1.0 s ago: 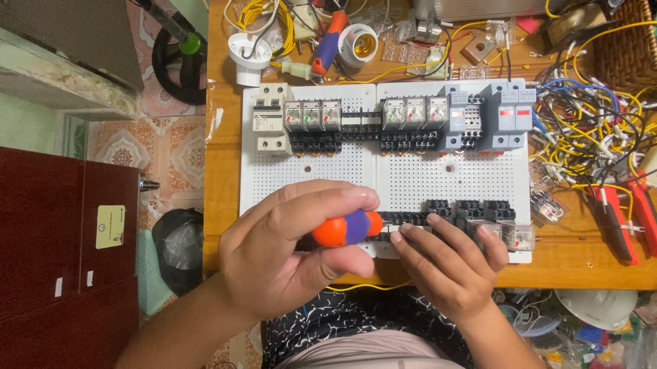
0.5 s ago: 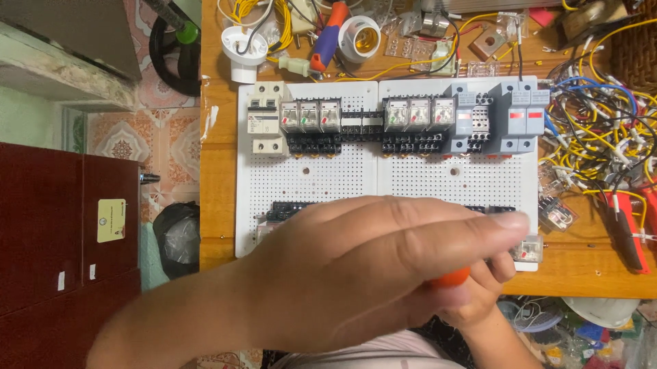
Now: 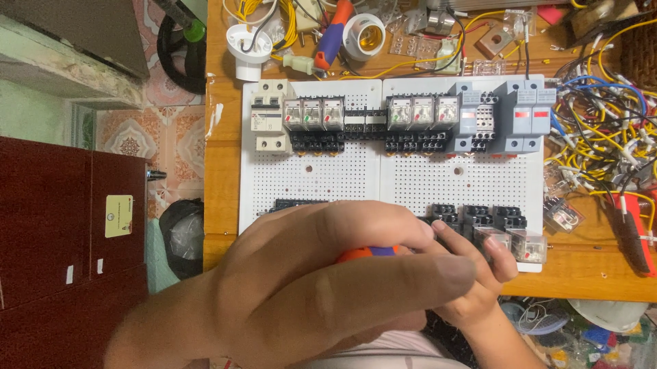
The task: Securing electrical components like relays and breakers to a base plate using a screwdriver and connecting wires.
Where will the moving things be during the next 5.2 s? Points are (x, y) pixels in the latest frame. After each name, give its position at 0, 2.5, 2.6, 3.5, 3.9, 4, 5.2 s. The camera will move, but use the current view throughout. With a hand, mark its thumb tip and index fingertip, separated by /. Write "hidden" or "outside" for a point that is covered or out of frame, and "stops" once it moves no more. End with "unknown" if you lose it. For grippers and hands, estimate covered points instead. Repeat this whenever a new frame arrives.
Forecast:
orange and purple screwdriver: (372, 254) (367, 245) (365, 257) (410, 277) (405, 253) (433, 262) (356, 271)
left hand: (406, 309)/(471, 267) (368, 283)/(375, 267) (414, 308)/(379, 279) (413, 291)/(430, 272) (423, 267)/(446, 260) (395, 249)/(443, 227) (391, 271)/(349, 264)

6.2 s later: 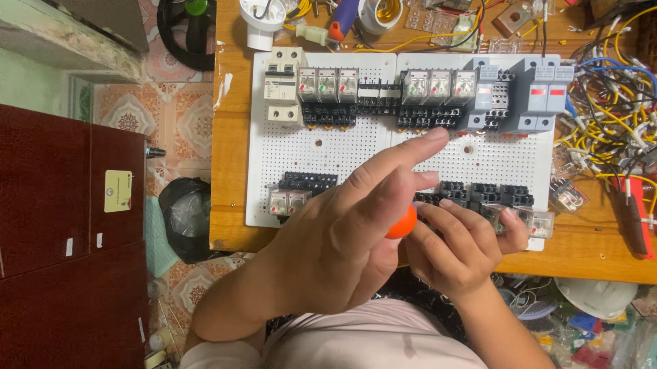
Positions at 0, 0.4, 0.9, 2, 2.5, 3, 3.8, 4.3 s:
orange and purple screwdriver: (402, 221) (396, 211) (413, 188) (380, 216) (385, 213) (396, 229) (343, 217) (367, 223)
left hand: (393, 228)/(411, 190) (405, 227)/(427, 223) (421, 212)/(445, 194) (401, 241)/(406, 219) (406, 237)/(414, 217) (397, 212)/(404, 192) (359, 242)/(337, 208) (376, 237)/(405, 218)
right hand: (421, 229)/(410, 223) (423, 247)/(424, 234) (419, 237)/(420, 233) (413, 246)/(421, 231) (418, 244)/(423, 228) (411, 239)/(416, 228) (416, 227)/(400, 211) (408, 248)/(424, 238)

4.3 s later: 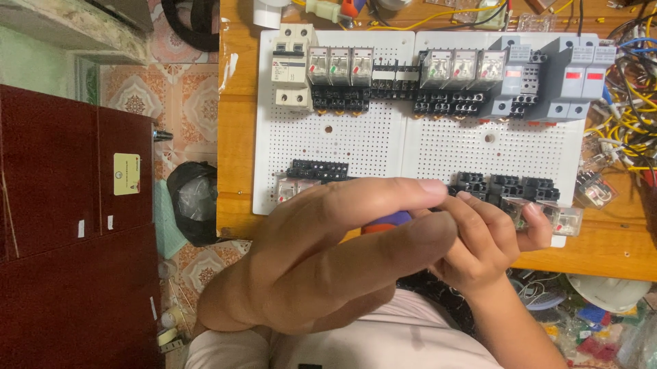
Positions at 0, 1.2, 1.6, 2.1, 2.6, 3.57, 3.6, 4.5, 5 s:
orange and purple screwdriver: (387, 222) (385, 261) (389, 277) (395, 280) (399, 307) (303, 352) (305, 354) (335, 325) (314, 284)
left hand: (395, 237)/(432, 220) (394, 289)/(375, 254) (403, 282)/(388, 263) (414, 281)/(399, 259) (420, 313)/(446, 264) (324, 351)/(319, 319) (325, 349)/(324, 321) (397, 300)/(321, 342) (347, 286)/(276, 276)
right hand: (423, 243)/(440, 232) (457, 241)/(428, 229) outside/(495, 347) (482, 354)/(472, 352) (527, 266)/(498, 251) (536, 272)/(556, 270) (536, 272)/(555, 270) (526, 271)/(560, 272) (521, 270)/(561, 272)

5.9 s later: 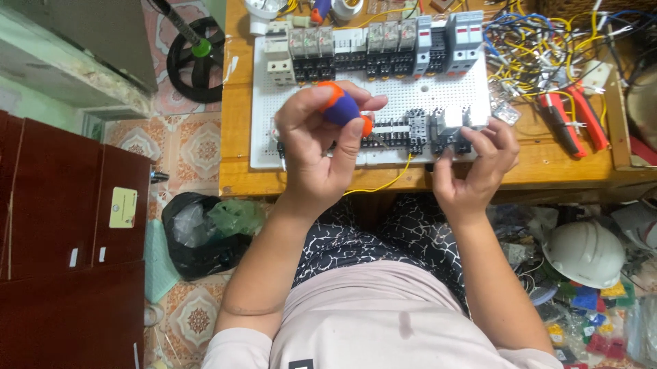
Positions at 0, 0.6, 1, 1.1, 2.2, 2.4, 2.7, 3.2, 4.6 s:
orange and purple screwdriver: (342, 108) (400, 106) (413, 102) (419, 99) (451, 86) hidden hidden hidden (446, 72)
yellow wire: (365, 191) (365, 191) (406, 164) (405, 164) (309, 182) (306, 183) (299, 177) (352, 222) (353, 230)
left hand: (358, 124)/(335, 95) (407, 126)/(402, 97) (421, 128)/(418, 93) (430, 125)/(427, 86) (485, 106)/(495, 67) (473, 104)/(493, 58) (496, 99)/(460, 82) (484, 100)/(487, 58) (445, 99)/(466, 37)
right hand: (453, 152)/(465, 132) (463, 167)/(471, 156) (397, 170)/(409, 183) (398, 171)/(410, 184) (410, 178)/(424, 196) (412, 179)/(428, 198) (408, 172)/(425, 193) (369, 205)/(391, 222) (412, 137)/(425, 111)

